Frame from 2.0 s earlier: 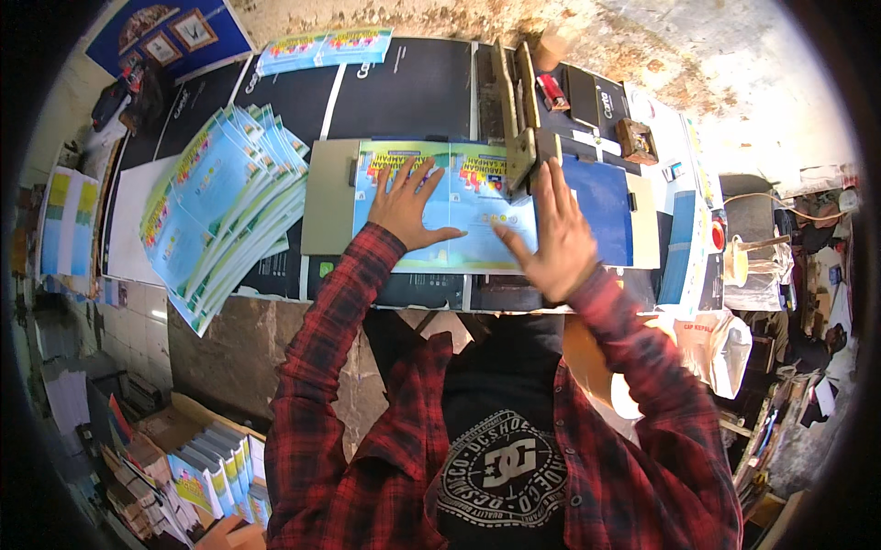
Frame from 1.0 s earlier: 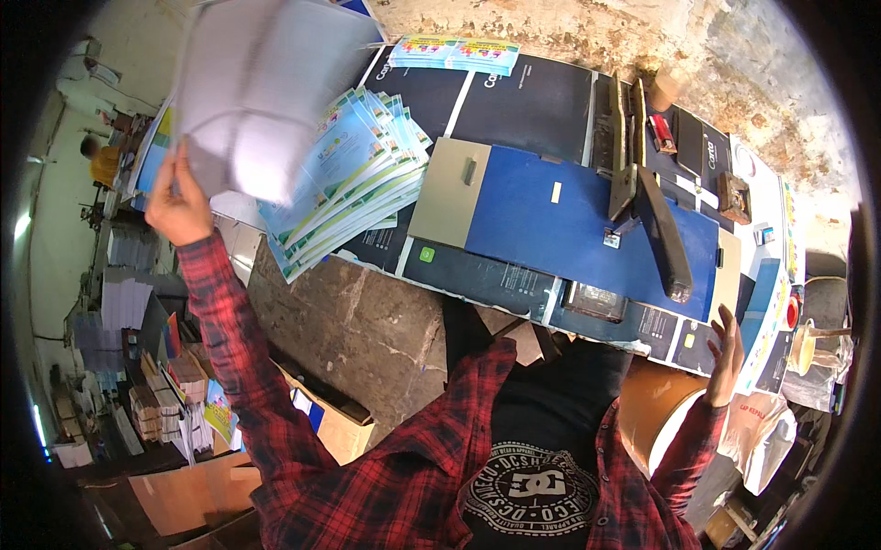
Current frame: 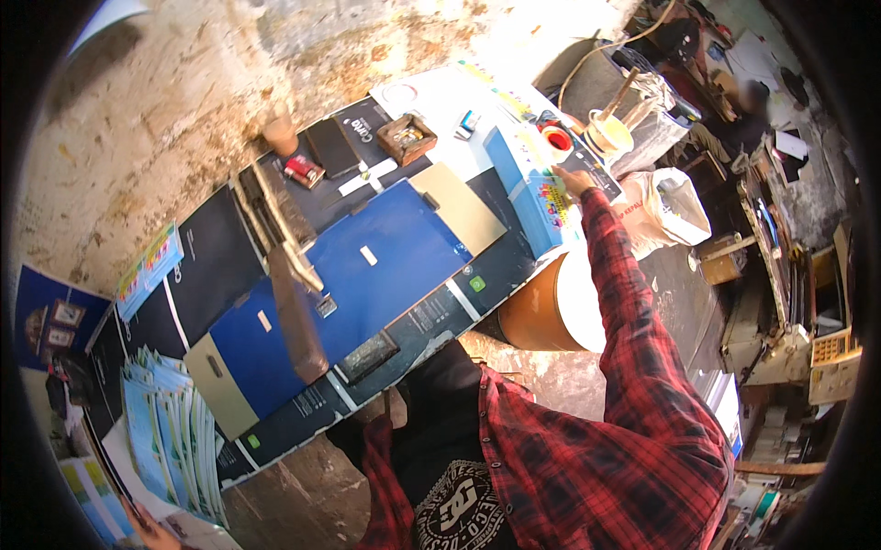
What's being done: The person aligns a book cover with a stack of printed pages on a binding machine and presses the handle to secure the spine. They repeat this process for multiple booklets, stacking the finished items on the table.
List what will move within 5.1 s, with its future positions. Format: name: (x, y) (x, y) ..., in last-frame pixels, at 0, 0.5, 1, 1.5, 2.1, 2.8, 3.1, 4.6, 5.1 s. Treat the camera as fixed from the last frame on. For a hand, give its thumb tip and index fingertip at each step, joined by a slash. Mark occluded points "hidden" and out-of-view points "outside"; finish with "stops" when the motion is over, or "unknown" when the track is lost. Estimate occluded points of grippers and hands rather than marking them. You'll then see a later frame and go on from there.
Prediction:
light blue printed booklet: (149, 454) (150, 436) stops
light blue printed booklet: (545, 186) (543, 186) (529, 166) (424, 326) (366, 287) (388, 268) (384, 269) (379, 266) (334, 294)
left hand: (137, 501)/(125, 493) outside/(165, 549) (421, 422)/(416, 385) (391, 373)/(386, 361) (284, 326)/(294, 318) (303, 316)/(306, 320) (293, 325)/(303, 322) (330, 332)/(310, 318) (361, 322)/(325, 304)
right hand: (550, 168)/(569, 181) (527, 176)/(562, 176) (530, 165)/(554, 160) (413, 302)/(409, 279) (349, 285)/(354, 251) (377, 265)/(381, 231) (363, 275)/(371, 236) (345, 287)/(348, 241) (346, 239)/(350, 197)

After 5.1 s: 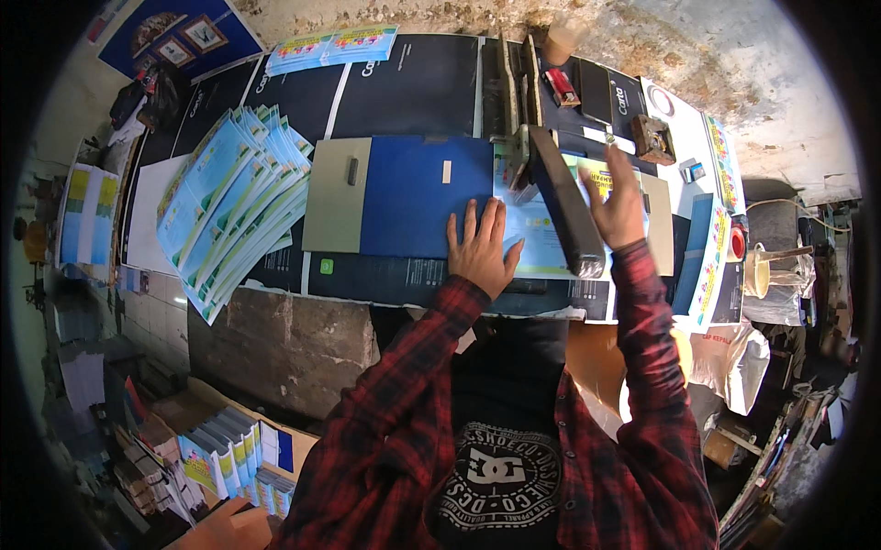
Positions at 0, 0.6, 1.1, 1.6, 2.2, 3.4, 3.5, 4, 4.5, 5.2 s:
light blue printed booklet: (567, 210) (569, 219) (575, 216) (536, 209) (534, 210) (527, 215) (515, 213) (477, 207) (477, 208) (484, 208)
heavy-duty stapler handle: (566, 201) (542, 199) (566, 206) stops
left hand: (519, 244)/(500, 204) (521, 247)/(501, 205) (519, 243)/(520, 204) (481, 240)/(479, 203) (503, 239)/(498, 201) (447, 193)/(447, 192) (429, 191)/(432, 190) (375, 188)/(383, 192) (381, 190)/(388, 193) (492, 240)/(466, 198)
right hand: (583, 172)/(607, 144) (498, 259)/(539, 199) (623, 220)/(654, 201) (581, 225)/(617, 199) (595, 188)/(636, 153) (558, 232)/(591, 198) (547, 232)/(579, 195) (501, 226)/(534, 187) (503, 228)/(533, 190) (579, 180)/(587, 144)

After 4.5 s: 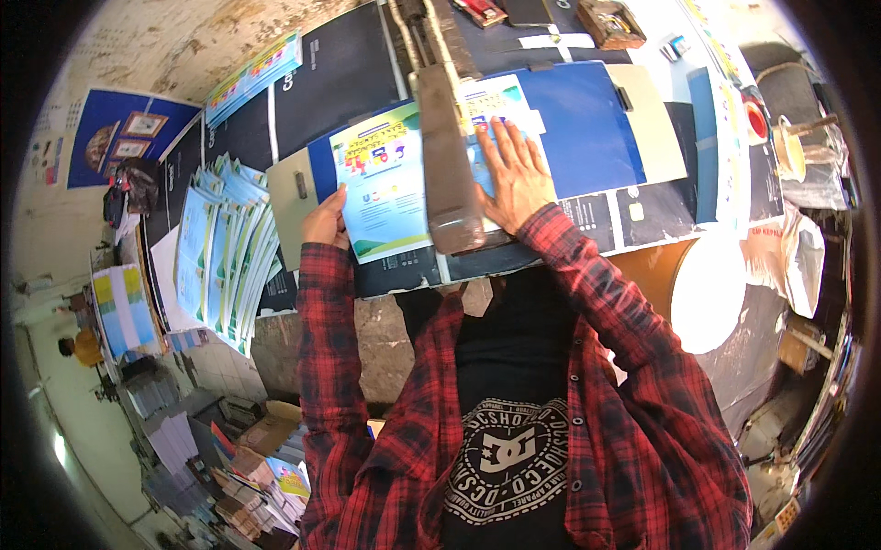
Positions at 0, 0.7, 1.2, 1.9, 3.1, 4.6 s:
light blue printed booklet: (438, 168) (440, 167) (438, 164) (443, 163) (406, 179) (333, 210)
heavy-duty stapler handle: (447, 161) (447, 161) (465, 141) (478, 134) stops
left hand: (341, 187)/(353, 185) (460, 197)/(418, 164) (466, 198)/(426, 163) (461, 201)/(419, 167) (424, 193)/(389, 149) (258, 294)/(258, 275)
right hand: (466, 181)/(484, 128) (515, 101)/(506, 57) (445, 209)/(459, 138) (565, 135)/(565, 116) (503, 161)/(517, 124) (604, 95)/(595, 55)

